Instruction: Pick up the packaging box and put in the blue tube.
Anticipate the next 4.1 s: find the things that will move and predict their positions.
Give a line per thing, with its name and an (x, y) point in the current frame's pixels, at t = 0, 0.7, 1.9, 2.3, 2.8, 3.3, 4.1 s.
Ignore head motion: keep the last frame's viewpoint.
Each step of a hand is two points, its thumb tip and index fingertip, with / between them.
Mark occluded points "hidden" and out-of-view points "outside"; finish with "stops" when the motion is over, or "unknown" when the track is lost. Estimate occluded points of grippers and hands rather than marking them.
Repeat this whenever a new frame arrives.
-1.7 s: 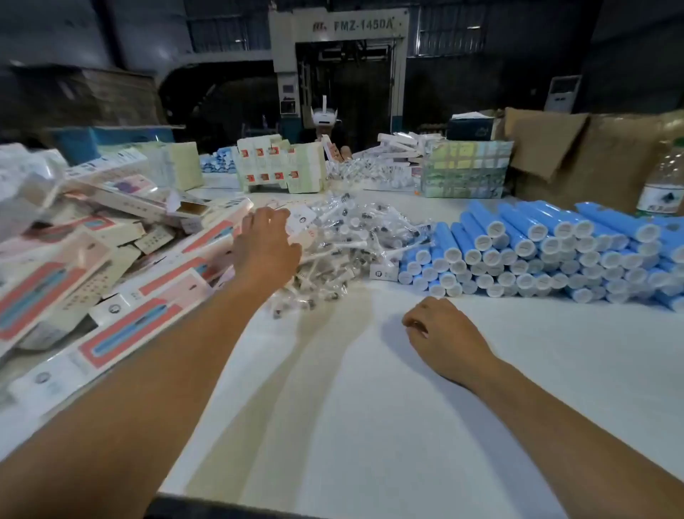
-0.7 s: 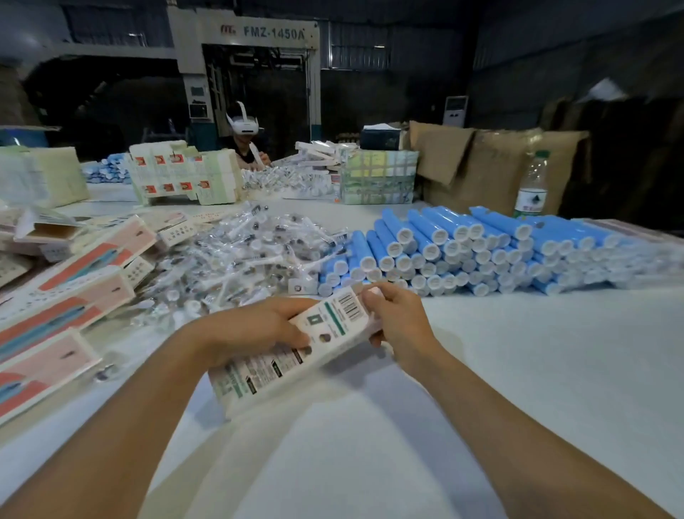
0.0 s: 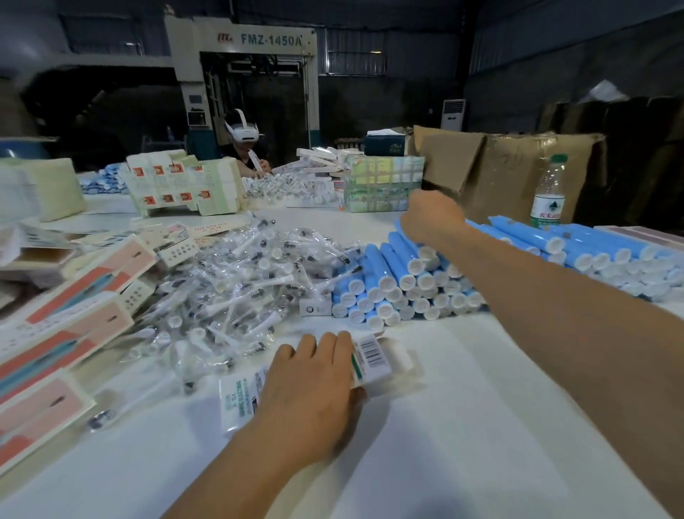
white and pink toothbrush box: (308, 380) (307, 371) (307, 389) (310, 390) (307, 387) (315, 367) (305, 359)
blue tube: (415, 238) (450, 247) hidden hidden hidden hidden hidden
wrapped white brush head: hidden hidden (322, 287) (308, 278) (418, 278) (404, 319) hidden
left hand: (369, 376)/(350, 324) (364, 364)/(343, 309) (355, 391)/(333, 348) (354, 386)/(334, 347) (367, 388)/(344, 334) (374, 364)/(349, 303) (358, 349)/(330, 294)
right hand: (416, 214)/(417, 219) (458, 221)/(495, 179) (333, 278)/(327, 273) (329, 277)/(317, 278) (429, 252)/(430, 245) (423, 304)/(422, 299) (391, 333)/(386, 336)

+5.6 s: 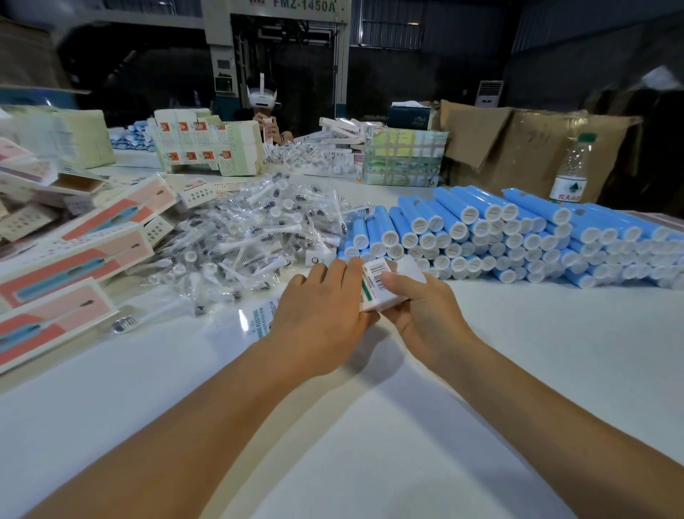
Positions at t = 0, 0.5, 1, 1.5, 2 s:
left hand: (379, 301)/(356, 246) (378, 310)/(362, 256) (374, 299)/(344, 248) (379, 306)/(335, 270) (378, 296)/(344, 235)
right hand: (378, 277)/(378, 269) (381, 279)/(377, 262) (385, 273)/(366, 261) (390, 272)/(371, 257) (383, 269)/(381, 265)

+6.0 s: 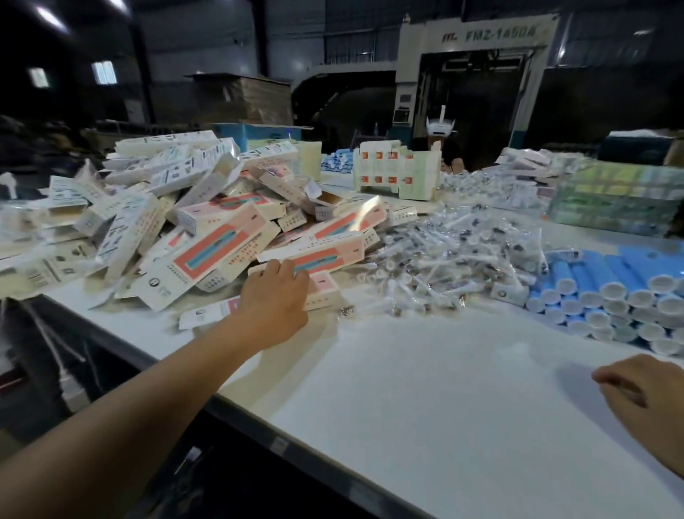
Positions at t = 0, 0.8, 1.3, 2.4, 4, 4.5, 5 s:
white and pink toothbrush box: (260, 303) (625, 339) (598, 343) (565, 350) (544, 357) stops
wrapped white brush head: (364, 309) (364, 309) (364, 309) (364, 309) (364, 309) (357, 315) (646, 245)
left hand: (301, 305)/(301, 279) (549, 308)/(542, 299) (533, 288)/(480, 238) (633, 394)/(603, 334) (604, 391)/(569, 335) unknown
right hand: (603, 401)/(594, 400) (672, 363)/(641, 347) (657, 379)/(636, 361) outside (585, 246)/(572, 271) (360, 308)/(353, 308) (646, 226)/(661, 184)

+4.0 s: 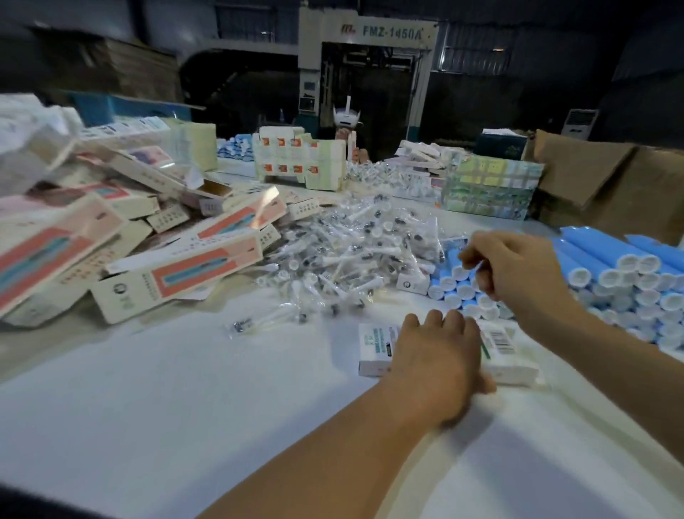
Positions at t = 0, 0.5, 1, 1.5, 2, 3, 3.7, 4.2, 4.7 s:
white and pink toothbrush box: (444, 353) (443, 351) (443, 349) (492, 361) (489, 353) (479, 355) (477, 352) (493, 365) (491, 359)
wrapped white brush head: (263, 319) (252, 329) (521, 233) (545, 341) hidden hidden hidden hidden hidden
right hand: (472, 235)/(463, 261) (255, 319)/(247, 320) (521, 215)/(531, 175) (565, 329)/(589, 332) (546, 319)/(529, 338) (526, 339)/(531, 315) (527, 331)/(576, 296) (543, 341)/(526, 343) (544, 337)/(522, 333)

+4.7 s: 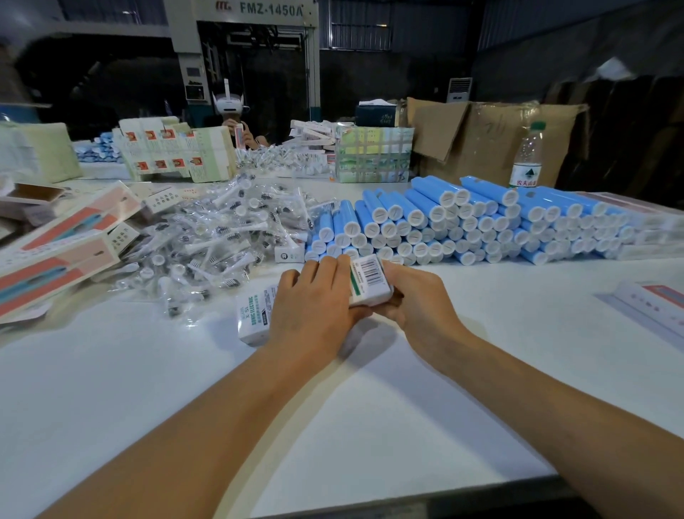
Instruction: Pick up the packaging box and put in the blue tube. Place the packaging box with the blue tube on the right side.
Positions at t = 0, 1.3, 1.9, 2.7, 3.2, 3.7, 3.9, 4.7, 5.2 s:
white and pink toothbrush box: (315, 299) (298, 305) (294, 280) (319, 265) outside outside (604, 306) stops
left hand: (370, 303)/(339, 252) (372, 294)/(339, 243) (355, 260)/(322, 232) (269, 237)/(303, 259) unknown
right hand: (381, 272)/(361, 273) (381, 274)/(373, 271) (385, 260)/(376, 246) (335, 294)/(339, 248) (667, 302)/(667, 272) outside (590, 259)/(580, 250) (354, 304)/(350, 313) (361, 311)/(349, 315)

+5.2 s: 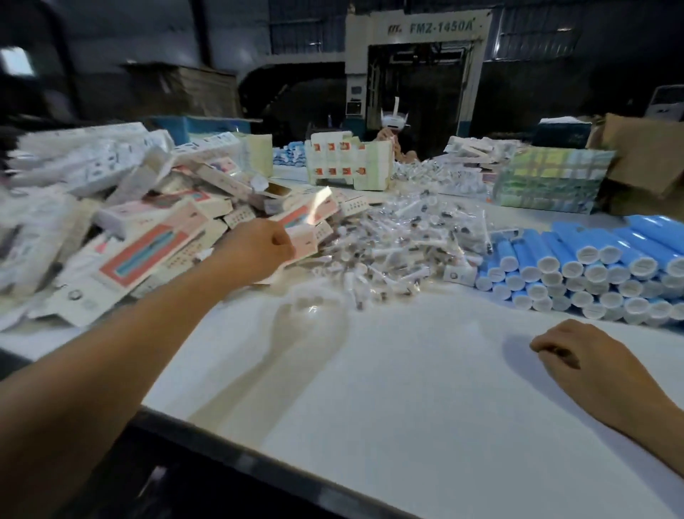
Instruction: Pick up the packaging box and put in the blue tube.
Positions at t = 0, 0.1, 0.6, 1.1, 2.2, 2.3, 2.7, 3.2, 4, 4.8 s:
white and pink toothbrush box: (269, 254) (256, 258) (288, 236) (636, 413) (508, 318) (481, 328) (494, 338) (498, 329) (528, 334) (504, 341)
blue tube: hidden hidden hidden hidden hidden hidden outside (664, 219) (633, 329) hidden
left hand: (293, 244)/(291, 247) (254, 258)/(238, 236) (266, 269)/(253, 220) (524, 342)/(561, 308) (512, 323)/(499, 269) (497, 332)/(494, 283) (545, 367)/(505, 319) (551, 359)/(508, 310) (559, 355)/(516, 298) (541, 355)/(500, 312)
right hand: (544, 356)/(528, 356) (544, 364)/(530, 360) (536, 359)/(525, 355) (563, 304)/(544, 324) (615, 299)/(601, 314) (662, 284)/(657, 285) (669, 215)/(679, 225) (643, 213)/(670, 218) (668, 315)/outside (526, 230)/(513, 250)

